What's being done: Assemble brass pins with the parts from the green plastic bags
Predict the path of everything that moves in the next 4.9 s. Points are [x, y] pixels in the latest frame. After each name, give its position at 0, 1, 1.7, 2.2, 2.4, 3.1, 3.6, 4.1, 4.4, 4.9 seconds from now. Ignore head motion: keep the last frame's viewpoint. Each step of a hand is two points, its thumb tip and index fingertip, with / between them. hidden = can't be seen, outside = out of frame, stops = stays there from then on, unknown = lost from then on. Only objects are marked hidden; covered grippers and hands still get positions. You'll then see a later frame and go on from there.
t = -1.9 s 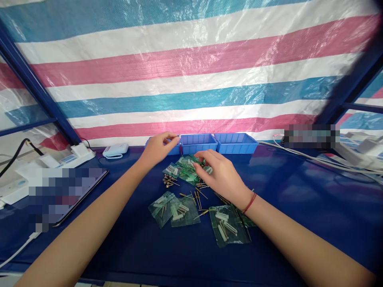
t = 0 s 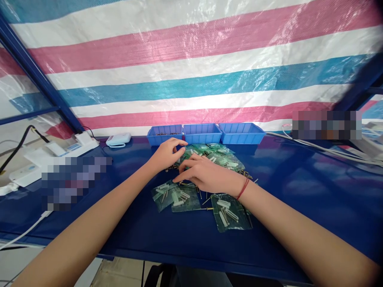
brass pin with fitting: hidden [193, 161] [189, 134] hidden hidden hidden hidden hidden hidden hidden
left hand: [184, 148]/[188, 146] [192, 162]/[191, 162] [188, 132]/[191, 135] [174, 136]/[178, 132] [180, 144]/[184, 141] [181, 148]/[185, 147] [183, 151]/[187, 151] [188, 151]/[191, 154] [190, 153]/[192, 154] [193, 153]/[195, 153]
right hand: [189, 175]/[174, 182] [196, 165]/[192, 168] [202, 149]/[198, 140] [192, 166]/[175, 166] [191, 169]/[180, 172] [187, 169]/[181, 172] [186, 166]/[182, 171] [195, 147]/[193, 146] [195, 145]/[194, 150] [196, 154]/[193, 147]

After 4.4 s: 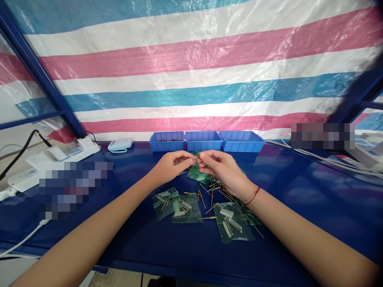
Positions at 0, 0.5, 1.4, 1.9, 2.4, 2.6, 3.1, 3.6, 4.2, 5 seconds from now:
left hand: [194, 160]/[195, 161] [196, 161]/[198, 160] [182, 148]/[184, 143] [181, 166]/[184, 162] [182, 166]/[186, 167] [183, 167]/[187, 169] [187, 172]/[189, 169] [189, 165]/[190, 167] [175, 132]/[172, 127] [187, 166]/[191, 163]
right hand: [199, 153]/[198, 158] [200, 162]/[196, 155] [197, 172]/[184, 171] [188, 175]/[189, 174] [192, 173]/[190, 176] [194, 174]/[190, 174] [193, 167]/[188, 169] [196, 166]/[194, 160] [195, 168]/[193, 168] [195, 165]/[191, 168]

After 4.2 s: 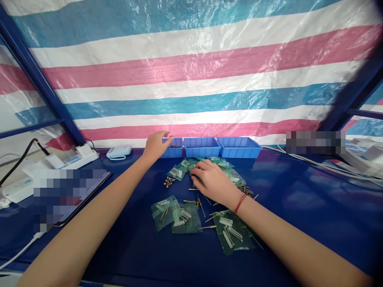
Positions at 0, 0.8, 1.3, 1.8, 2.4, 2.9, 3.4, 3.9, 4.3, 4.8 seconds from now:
left hand: [174, 139]/[171, 135] [186, 174]/[190, 170] [189, 172]/[192, 175] [192, 172]/[194, 172] [173, 144]/[173, 143] [184, 184]/[183, 182] [184, 179]/[188, 172] [188, 175]/[193, 173] [189, 175]/[192, 172] [191, 169]/[193, 170]
right hand: [194, 175]/[192, 176] [195, 172]/[190, 175] [194, 171]/[192, 172] [196, 176]/[193, 176] [193, 180]/[188, 178] [191, 183]/[187, 181] [192, 183]/[188, 184] [195, 168]/[190, 167] [193, 169]/[191, 173] [192, 174]/[189, 165]

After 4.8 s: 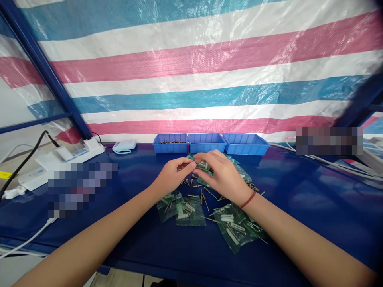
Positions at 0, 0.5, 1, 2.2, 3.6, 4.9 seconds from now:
brass pin with fitting: hidden hidden [199, 161] [200, 162] [198, 163] [180, 129]
left hand: [195, 164]/[197, 166] [173, 136]/[176, 131] [195, 165]/[199, 164] [197, 164]/[201, 165] [197, 164]/[197, 167] [182, 132]/[181, 132]
right hand: [197, 169]/[194, 160] [194, 177]/[192, 178] [201, 161]/[198, 161] [201, 164]/[201, 161] [201, 163]/[199, 162] [206, 164]/[201, 159]

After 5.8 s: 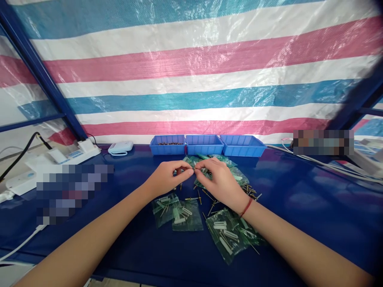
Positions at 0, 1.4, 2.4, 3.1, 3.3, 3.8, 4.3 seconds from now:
left hand: [191, 170]/[192, 172] [178, 137]/[178, 132] [189, 166]/[189, 176] [191, 166]/[192, 174] [191, 165]/[194, 173] [195, 165]/[198, 167] [196, 166]/[200, 165]
right hand: [196, 171]/[195, 174] [193, 175]/[186, 168] [194, 172]/[189, 171] [195, 170]/[193, 166] [197, 170]/[195, 167] [199, 168]/[195, 163] [197, 168]/[192, 160]

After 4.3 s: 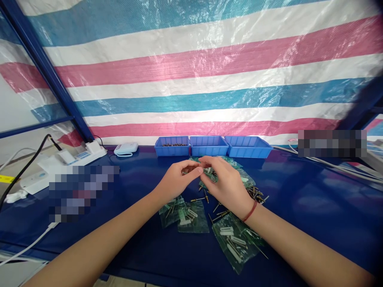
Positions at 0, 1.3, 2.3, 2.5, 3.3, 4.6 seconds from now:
brass pin with fitting: hidden [198, 168] [211, 171] [214, 173] [178, 133] hidden
green plastic bag of parts: hidden hidden hidden hidden [200, 163] [186, 160]
bunch of green plastic bags: [236, 169] [236, 169] [236, 169] [233, 169] [223, 171] [242, 172]
left hand: [202, 167]/[205, 167] [193, 168]/[200, 164] [206, 174]/[210, 172] [212, 176]/[214, 175] [181, 134]/[181, 132] [185, 159]/[187, 149]
right hand: [203, 170]/[198, 161] [202, 170]/[199, 167] [215, 174]/[211, 170] [219, 176]/[210, 171] [223, 170]/[216, 163] [235, 162]/[235, 157]

